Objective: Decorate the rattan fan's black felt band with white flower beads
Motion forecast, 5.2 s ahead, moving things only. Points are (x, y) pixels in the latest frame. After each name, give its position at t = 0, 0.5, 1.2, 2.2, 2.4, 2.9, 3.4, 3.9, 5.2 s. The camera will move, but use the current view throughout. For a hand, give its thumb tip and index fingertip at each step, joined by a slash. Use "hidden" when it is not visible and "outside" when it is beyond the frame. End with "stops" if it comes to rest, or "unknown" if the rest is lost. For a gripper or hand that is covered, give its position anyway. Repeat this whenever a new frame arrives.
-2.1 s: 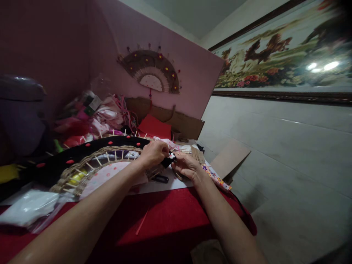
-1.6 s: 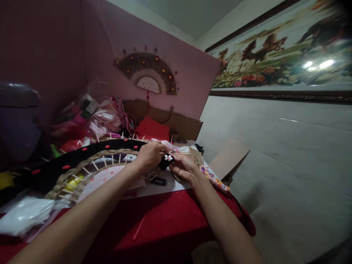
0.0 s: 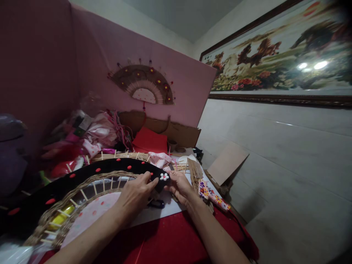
left hand: (150, 188)/(158, 181) (150, 185)/(159, 175) (151, 184)/(162, 173) (150, 185)/(162, 175) (149, 186)/(162, 176) (150, 186)/(159, 178) (145, 182)/(155, 173) (143, 170)/(143, 165) (148, 184)/(153, 179)
right hand: (168, 172)/(166, 173) (167, 172)/(166, 172) (168, 169)/(167, 170) (167, 171)/(165, 171) (167, 171)/(166, 170) (167, 171)/(165, 171) (167, 169)/(165, 172) (175, 165)/(172, 168) unknown

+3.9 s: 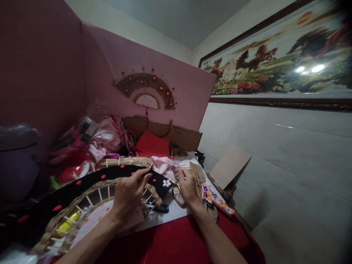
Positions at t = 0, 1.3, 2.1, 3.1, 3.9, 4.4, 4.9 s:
rattan fan with black felt band: (103, 192) (104, 193) (105, 192) (105, 192) (104, 193) (98, 199) (98, 199)
white clay lump: hidden hidden hidden hidden hidden (138, 170) (147, 179)
left hand: (148, 175)/(148, 169) (153, 188)/(158, 184) (162, 194)/(168, 183) (162, 195)/(168, 185) (155, 188)/(162, 178) (145, 168)/(146, 169) (153, 179)/(152, 176)

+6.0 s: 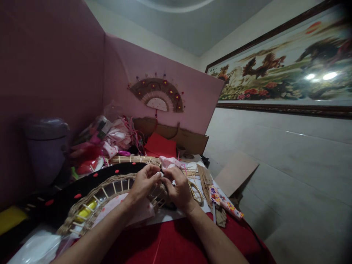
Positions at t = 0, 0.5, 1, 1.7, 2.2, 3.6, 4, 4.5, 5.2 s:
rattan fan with black felt band: (117, 186) (117, 186) (117, 186) (117, 186) (117, 186) (131, 184) (135, 183) (134, 182) (133, 180)
flat yellow packet: (11, 219) (11, 219) (11, 219) (11, 219) (11, 219) outside outside (102, 141) (123, 149)
left hand: (163, 173)/(159, 171) (166, 175)/(162, 174) (167, 179)/(162, 178) (160, 181)/(158, 179) unknown
right hand: (164, 179)/(161, 176) (166, 180)/(164, 179) (166, 182)/(164, 182) (164, 184)/(161, 183) (86, 201)/(77, 205) outside outside (98, 148)/(96, 140) (173, 166)/(169, 167)

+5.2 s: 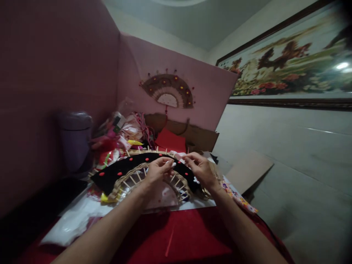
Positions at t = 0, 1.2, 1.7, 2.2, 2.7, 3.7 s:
white clay lump: (173, 164) (179, 174) hidden hidden hidden (174, 169)
left hand: (175, 161)/(175, 162) (185, 174)/(179, 173) (183, 170)/(179, 171) (182, 174)/(180, 170) (183, 175)/(179, 170) (177, 163)/(177, 164)
right hand: (186, 157)/(182, 159) (182, 178)/(180, 175) (184, 176)/(181, 175) (184, 176)/(182, 176) (183, 178)/(180, 178) (186, 171)/(183, 168)

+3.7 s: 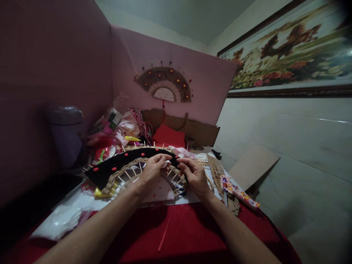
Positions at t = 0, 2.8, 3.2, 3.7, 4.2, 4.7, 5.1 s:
white clay lump: (168, 162) (131, 126) (131, 130) stops
left hand: (170, 156)/(171, 158) (132, 125)/(132, 125) (157, 126)/(149, 138) (158, 164)/(150, 174) (162, 167)/(154, 176) (164, 171)/(156, 180) (165, 171)/(157, 180)
right hand: (181, 165)/(178, 162) (184, 165)/(179, 164) (195, 155)/(193, 158) (194, 156)/(190, 156) (195, 153)/(193, 157) (193, 149)/(194, 153) (192, 156)/(194, 158)

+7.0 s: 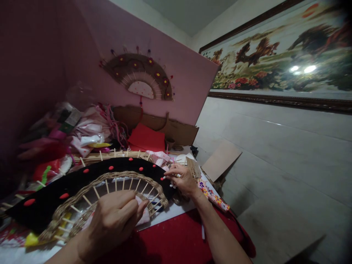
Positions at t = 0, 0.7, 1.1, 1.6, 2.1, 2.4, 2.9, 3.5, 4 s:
rattan fan with black felt band: (112, 185) (112, 185) (112, 185) (106, 188) (104, 189) stops
left hand: (142, 202)/(132, 219) (143, 204)/(133, 220) (145, 204)/(136, 218) (148, 205)/(144, 213) (147, 204)/(144, 213) (147, 204)/(143, 213) (147, 204)/(144, 213) (147, 204)/(144, 213) (149, 202)/(153, 191)
right hand: (167, 175)/(165, 175) (166, 176)/(168, 165) (164, 180)/(166, 166) (163, 176)/(164, 166) (161, 179)/(163, 166) (162, 178)/(163, 164) (161, 181)/(162, 165) (160, 180)/(163, 165) (161, 178)/(162, 166)

